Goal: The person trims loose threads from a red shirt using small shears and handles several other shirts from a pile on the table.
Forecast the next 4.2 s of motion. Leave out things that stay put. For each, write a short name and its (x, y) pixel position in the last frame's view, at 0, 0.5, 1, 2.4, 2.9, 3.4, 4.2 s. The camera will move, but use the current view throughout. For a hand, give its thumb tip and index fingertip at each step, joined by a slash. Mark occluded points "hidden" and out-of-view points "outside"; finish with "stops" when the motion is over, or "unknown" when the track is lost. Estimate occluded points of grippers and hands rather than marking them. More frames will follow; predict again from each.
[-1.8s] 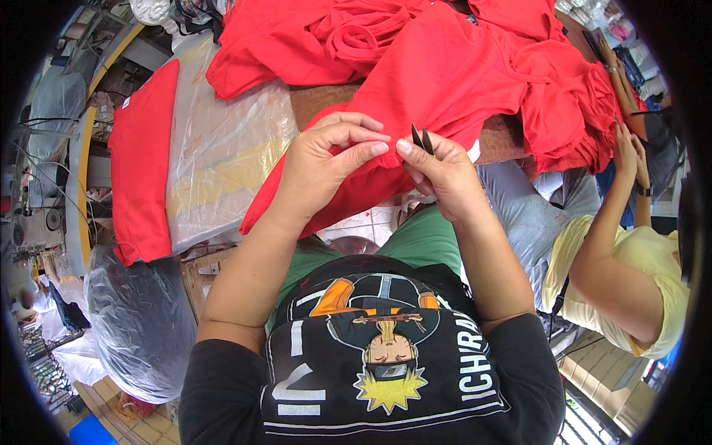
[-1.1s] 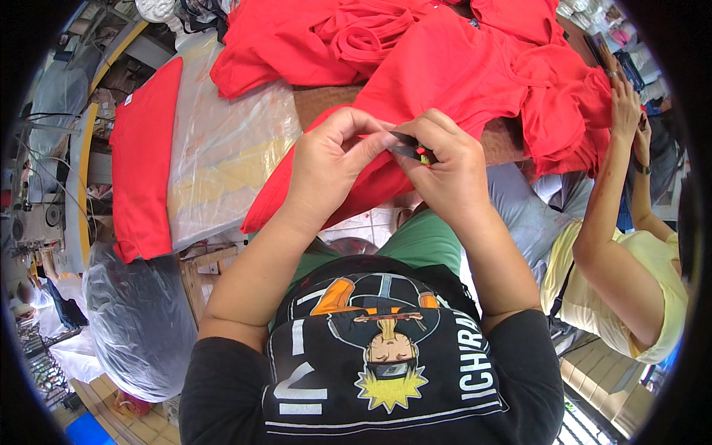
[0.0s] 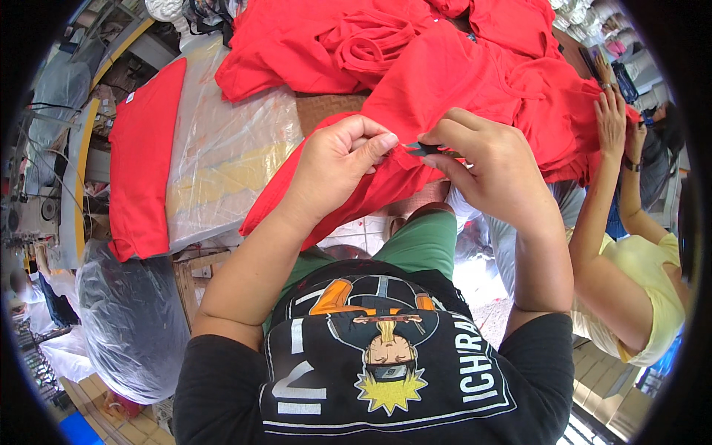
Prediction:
small black thread snips: (427, 149) (419, 149) (412, 154) (413, 149) (441, 130) (428, 154) (422, 147)
left hand: (391, 138)/(390, 144) (395, 141)/(391, 143) (395, 137)/(388, 143) (359, 141)/(350, 124) (371, 158)/(369, 109) (373, 149)/(377, 111) (376, 147)/(376, 119)
right hand: (435, 159)/(443, 145) (428, 158)/(439, 145) (425, 163)/(428, 148) (411, 152)/(397, 132) (408, 126)/(401, 109) (399, 151)/(403, 135) (414, 158)/(419, 134)

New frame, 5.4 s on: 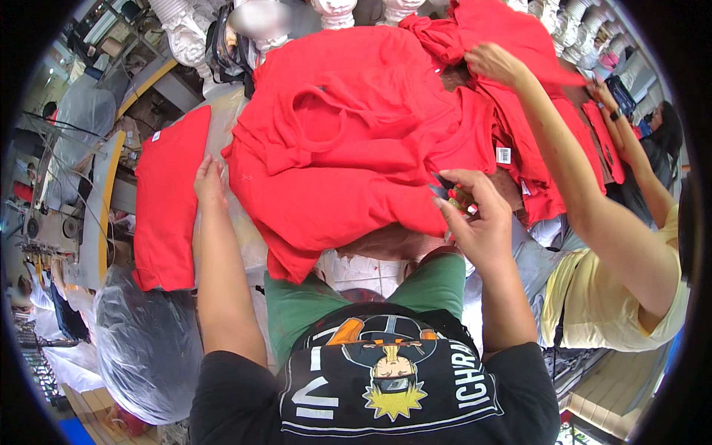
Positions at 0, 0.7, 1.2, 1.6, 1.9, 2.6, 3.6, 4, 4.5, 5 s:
small black thread snips: (457, 197) (443, 101) (477, 133) (503, 161) (518, 179) (449, 227) (451, 236) (452, 224) (442, 223) (403, 226)
red T-shirt with small logo patch: (339, 172) (356, 164) (345, 97) (343, 113) (343, 113) (354, 167) (361, 172) (360, 172) (351, 158) (326, 153)
left hand: (215, 159)/(211, 154) (248, 135)/(244, 125) unknown
right hand: (439, 201)/(447, 176) (423, 97)/(426, 91) unknown

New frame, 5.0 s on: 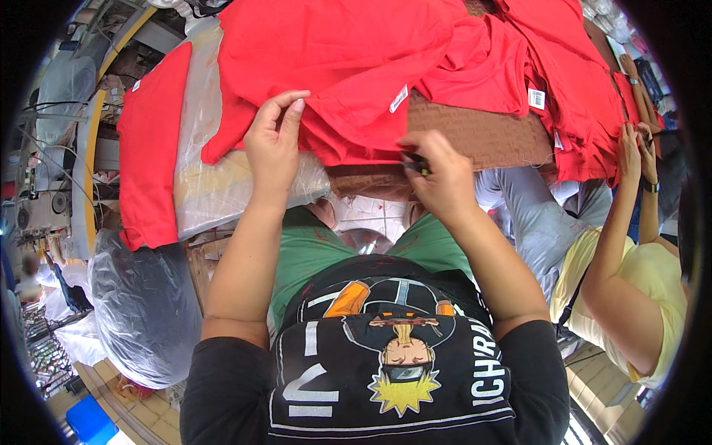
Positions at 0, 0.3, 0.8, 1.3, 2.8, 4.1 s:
small black thread snips: (417, 164) (441, 190) (418, 156) (415, 157) (411, 150) (445, 157)
red T-shirt with small logo patch: (323, 72) (329, 81) (329, 85) (327, 88) (326, 87) (329, 80)
left hand: (303, 104)/(306, 97) (319, 150)/(323, 135) (396, 176)/(388, 148) (384, 147)/(378, 142) (379, 161)/(375, 148) (348, 149)/(361, 127)
right hand: (411, 167)/(408, 143) (440, 195)/(434, 171) (412, 160)/(414, 144) (414, 162)/(412, 150) (407, 157)/(406, 143) (435, 159)/(434, 142)

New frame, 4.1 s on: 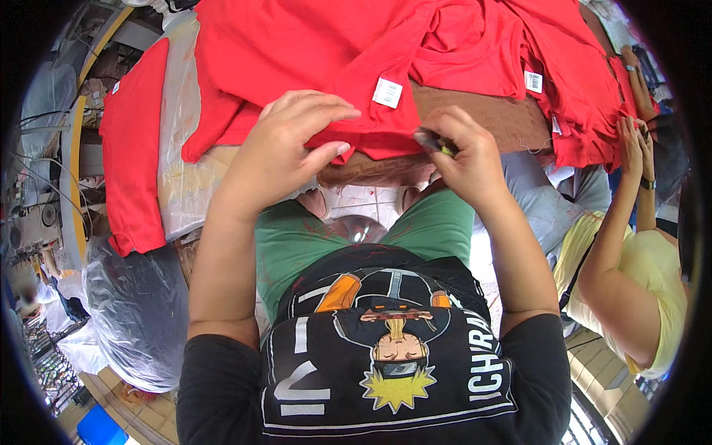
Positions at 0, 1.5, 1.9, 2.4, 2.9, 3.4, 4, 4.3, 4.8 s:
small black thread snips: (437, 144) (460, 133) (429, 124) (427, 129) (420, 130) (437, 118) (423, 125) (410, 128) (406, 126)
red T-shirt with small logo patch: (309, 67) (323, 61) (314, 57) (308, 62) (307, 64) (314, 56) (308, 62) stops
left hand: (333, 139)/(346, 116) (377, 195)/(376, 184) (390, 130)/(395, 108) (386, 123)/(385, 115) (385, 112)/(381, 108) (363, 151)/(343, 164) (383, 130)/(386, 118) (371, 103)/(374, 102) (370, 99)/(374, 101)
right hand: (427, 146)/(425, 128) (438, 130)/(439, 128) (421, 131)/(422, 107) (418, 135)/(416, 117) (417, 141)/(413, 122) (436, 132)/(434, 109) (414, 132)/(415, 112) (410, 139)/(406, 119) (407, 135)/(401, 119)

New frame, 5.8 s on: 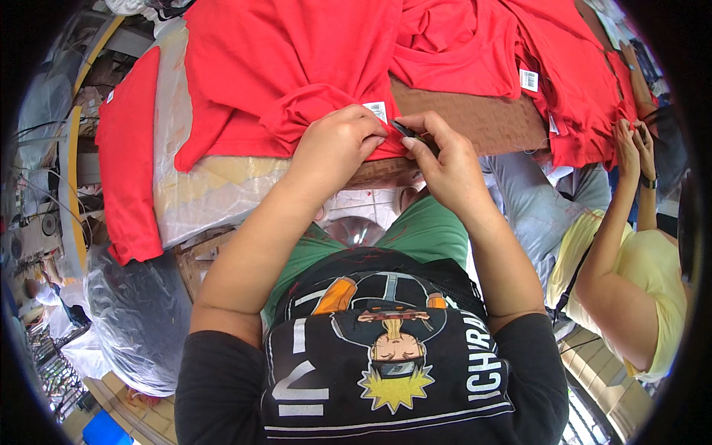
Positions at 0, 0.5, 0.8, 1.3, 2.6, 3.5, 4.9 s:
small black thread snips: (412, 133) (413, 134) (408, 142) (396, 143) (562, 82) (578, 89) (353, 181)
red T-shirt with small logo patch: (295, 67) (293, 66) (293, 66) (292, 68) (331, 34) (340, 51) (339, 64)
left hand: (377, 139)/(378, 128) (372, 136)/(374, 127) (372, 139)/(371, 130) (371, 138)/(371, 128) (199, 143)/(191, 133) (278, 206)/(277, 198) (325, 157)/(323, 152)
right hand: (409, 143)/(405, 125) (409, 143)/(405, 124) (408, 148)/(401, 133) (404, 149)/(397, 137) (549, 72)/(548, 68) (559, 82)/(569, 71) (349, 190)/(340, 169)

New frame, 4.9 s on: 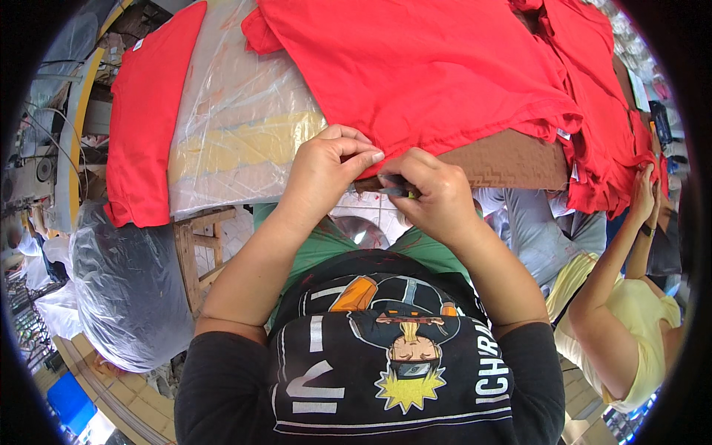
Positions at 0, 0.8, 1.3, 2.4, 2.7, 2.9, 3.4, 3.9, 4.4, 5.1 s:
small black thread snips: (400, 187) (407, 150) (399, 141) (532, 87) (645, 167) hidden hidden hidden hidden (444, 106)
red T-shirt with small logo patch: (417, 72) (417, 74) (416, 72) (411, 65) (439, 84) (427, 95) (397, 36) (411, 27) (401, 36) (409, 63)
left hand: (375, 158)/(373, 152) (373, 162)/(372, 155) (374, 163)/(372, 154) (297, 86)/(296, 57) (243, 73)/(248, 40) (328, 104)/(327, 87) (373, 127)/(367, 115) (369, 140)/(358, 109) (342, 111)/(338, 102) (378, 126)/(371, 109)
right hand: (393, 195)/(392, 174) (410, 160)/(409, 141) (402, 151)/(400, 135) (512, 85)/(501, 52) (614, 161)/(619, 123) (586, 149)/(592, 126) (462, 102)/(478, 103) (468, 113)/(478, 101) (478, 112)/(478, 97) (428, 107)/(441, 86)

